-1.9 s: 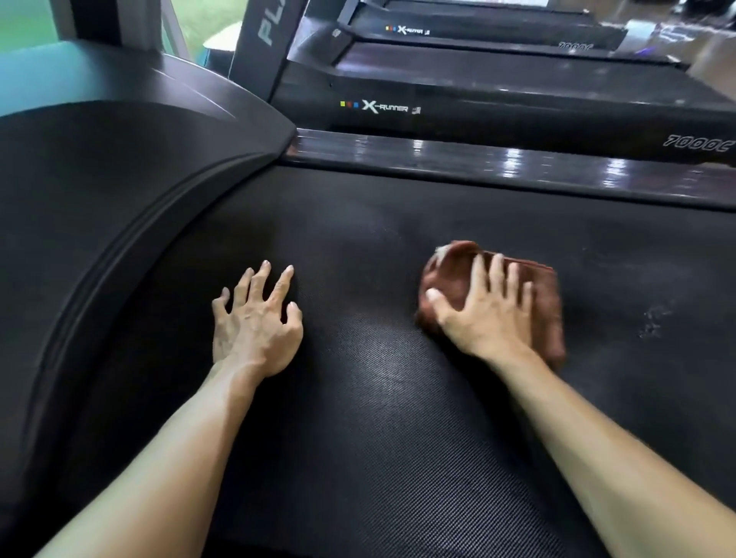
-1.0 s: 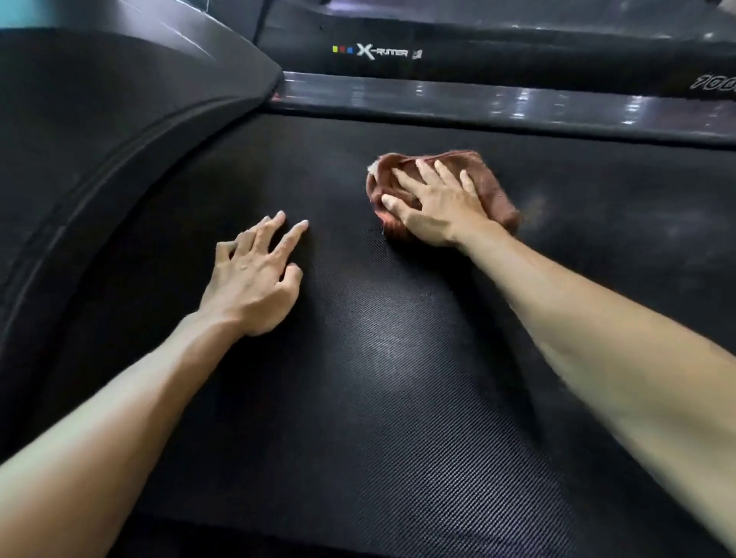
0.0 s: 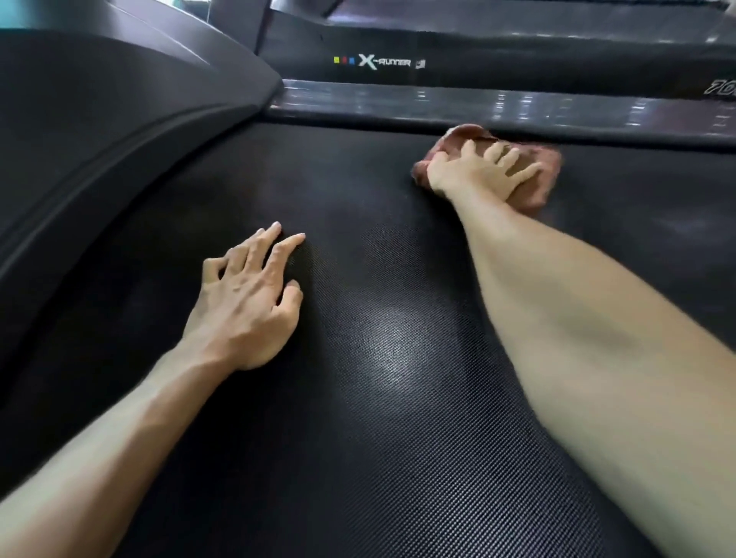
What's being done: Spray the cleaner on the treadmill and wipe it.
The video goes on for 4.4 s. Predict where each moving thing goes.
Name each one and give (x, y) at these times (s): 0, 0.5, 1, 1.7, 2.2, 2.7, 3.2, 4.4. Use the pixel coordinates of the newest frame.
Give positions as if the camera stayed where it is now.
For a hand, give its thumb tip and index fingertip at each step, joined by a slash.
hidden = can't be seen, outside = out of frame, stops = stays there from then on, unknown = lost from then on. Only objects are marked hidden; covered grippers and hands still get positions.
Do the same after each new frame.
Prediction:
brown folded cleaning cloth: (489, 169) (367, 183) (373, 155) (390, 297) (393, 309) (532, 273) outside outside
left hand: (294, 282)/(301, 231) (361, 201)/(332, 152) (415, 160)/(404, 136) (449, 309)/(431, 255) (359, 325)/(349, 261) (512, 282)/(494, 233) outside/(720, 491) (560, 454)/(551, 370)
right hand: (441, 157)/(469, 147) (443, 162)/(443, 134) (495, 200)/(495, 179) (496, 265)/(499, 228) (390, 289)/(401, 243) (534, 259)/(536, 222) outside outside

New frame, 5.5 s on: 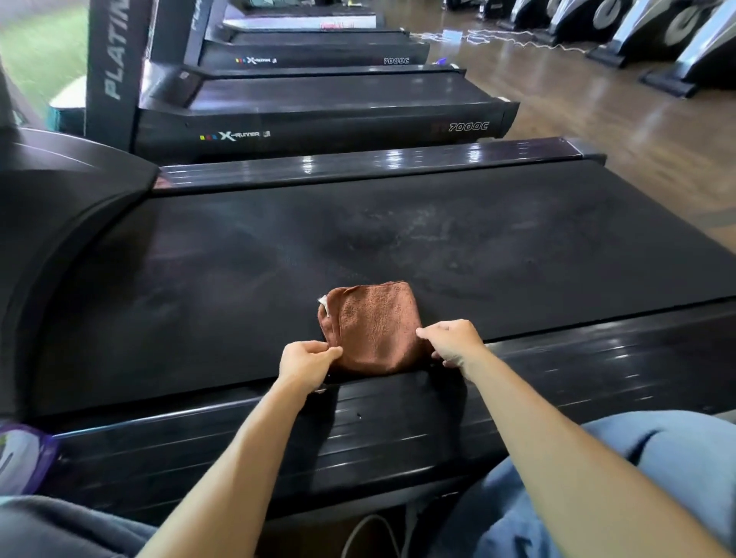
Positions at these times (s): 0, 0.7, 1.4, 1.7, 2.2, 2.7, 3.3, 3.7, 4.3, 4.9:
brown folded cleaning cloth: (371, 328) (374, 346) (375, 344) (375, 341) (383, 323) (406, 306) (405, 309) (397, 320) (421, 321) (431, 307)
left hand: (341, 349)/(341, 352) (343, 367)/(326, 388) (330, 328)/(325, 332) (327, 326)/(323, 331) (349, 314)/(344, 325) (323, 302)/(318, 280) stops
right hand: (419, 333)/(421, 341) (416, 349)/(429, 351) (416, 320)/(418, 324) (417, 318)/(422, 322) (412, 302)/(419, 313) (378, 289)/(400, 268) (359, 295)/(397, 270) (366, 316)/(368, 289) (391, 316)/(393, 288) (400, 295)/(415, 273)

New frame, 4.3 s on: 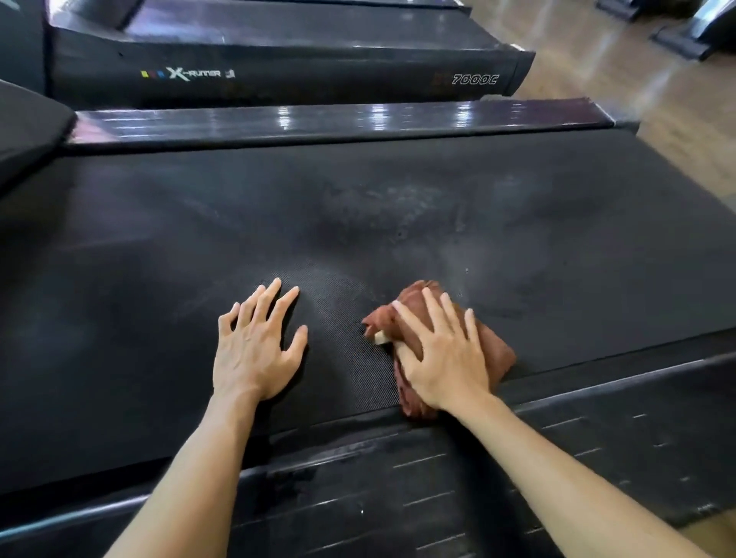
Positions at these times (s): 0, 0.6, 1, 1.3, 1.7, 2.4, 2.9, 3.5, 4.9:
brown folded cleaning cloth: (437, 349) (448, 325) (414, 326) (414, 255) (438, 271) (403, 240) (408, 237) (389, 231) (369, 271)
right hand: (398, 341)/(399, 300) (408, 309)/(426, 277) (366, 316)/(380, 279) (371, 238)/(386, 222) (401, 247)/(413, 233) (359, 226)/(374, 211) (366, 222)/(381, 208) (343, 222)/(357, 204) (327, 270)/(330, 239)

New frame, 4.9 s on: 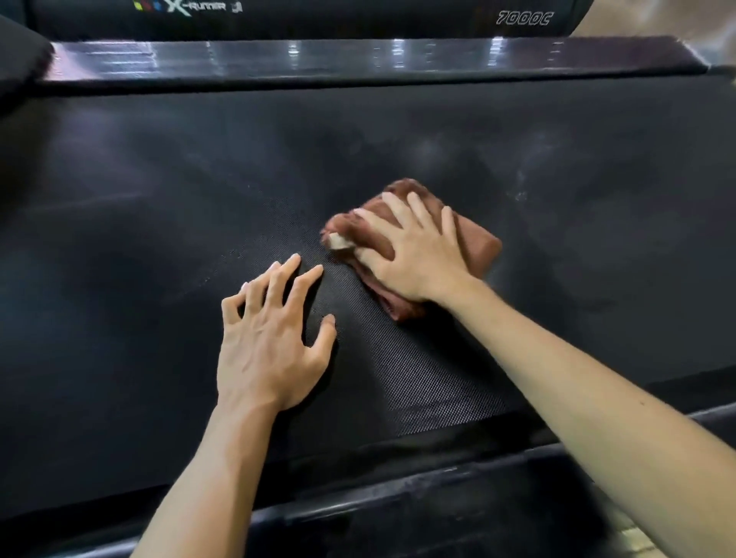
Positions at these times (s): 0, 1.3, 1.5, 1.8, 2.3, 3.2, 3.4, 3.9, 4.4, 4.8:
brown folded cleaning cloth: (411, 247) (355, 177) (445, 150) (343, 129) (412, 124) (362, 202) (392, 298) (540, 281) (538, 222) (651, 327)
left hand: (329, 317)/(316, 269) (292, 233)/(251, 189) (292, 235)/(252, 190) (291, 234)/(255, 189) (293, 235)/(255, 190) (278, 240)/(242, 198) (269, 303)/(232, 254) (416, 258)/(392, 198) (415, 292)/(387, 246) (624, 389)/(574, 312)
right hand: (358, 244)/(361, 205) (318, 182)/(311, 155) (405, 143)/(415, 125) (303, 132)/(303, 110) (373, 116)/(384, 99) (313, 205)/(311, 174) (334, 303)/(329, 256) (493, 261)/(503, 229) (498, 210)/(503, 182) (610, 325)/(595, 276)

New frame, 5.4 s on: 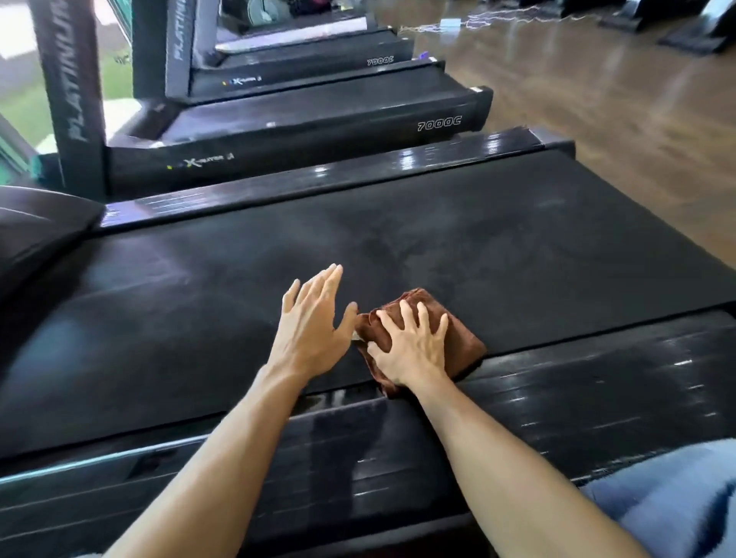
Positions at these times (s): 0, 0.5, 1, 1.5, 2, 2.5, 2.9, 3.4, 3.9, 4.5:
brown folded cleaning cloth: (417, 342) (418, 309) (415, 305) (405, 314) (429, 331) (429, 277) (443, 300) (425, 315) (399, 306) (424, 285)
left hand: (350, 302)/(335, 263) (338, 322)/(332, 295) (328, 332)/(318, 304) stops
right hand: (369, 340)/(380, 308) (380, 303)/(395, 275) (379, 304)/(388, 277) (370, 317)/(376, 287) (386, 324)/(404, 293) (393, 274)/(410, 254) (404, 289)/(421, 268) (388, 307)/(401, 281) (366, 306)/(370, 280) (390, 282)/(399, 260)

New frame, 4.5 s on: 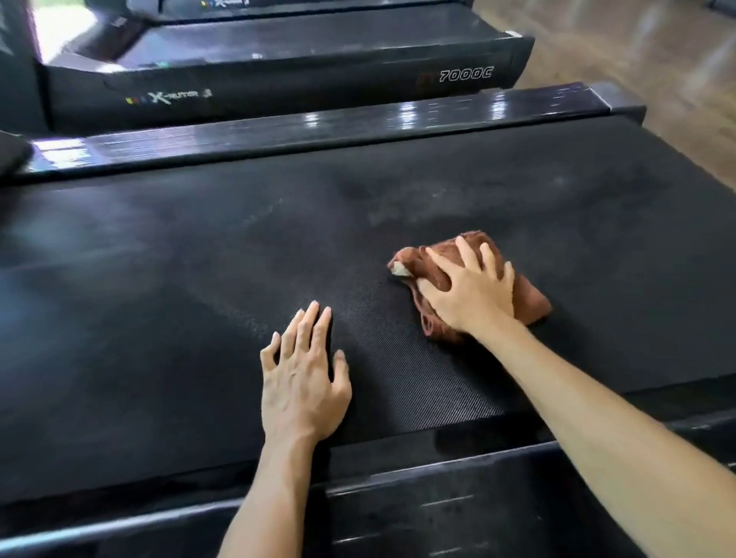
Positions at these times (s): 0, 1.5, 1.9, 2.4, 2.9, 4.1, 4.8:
brown folded cleaning cloth: (467, 286) (473, 362) (491, 330) (486, 293) (541, 298) (474, 292) (476, 313)
right hand: (422, 280)/(433, 249) (425, 361)/(427, 311) (441, 321)/(455, 283) (441, 284)/(456, 255) (491, 284)/(511, 255) (429, 288)/(441, 255) (429, 310)/(435, 276)

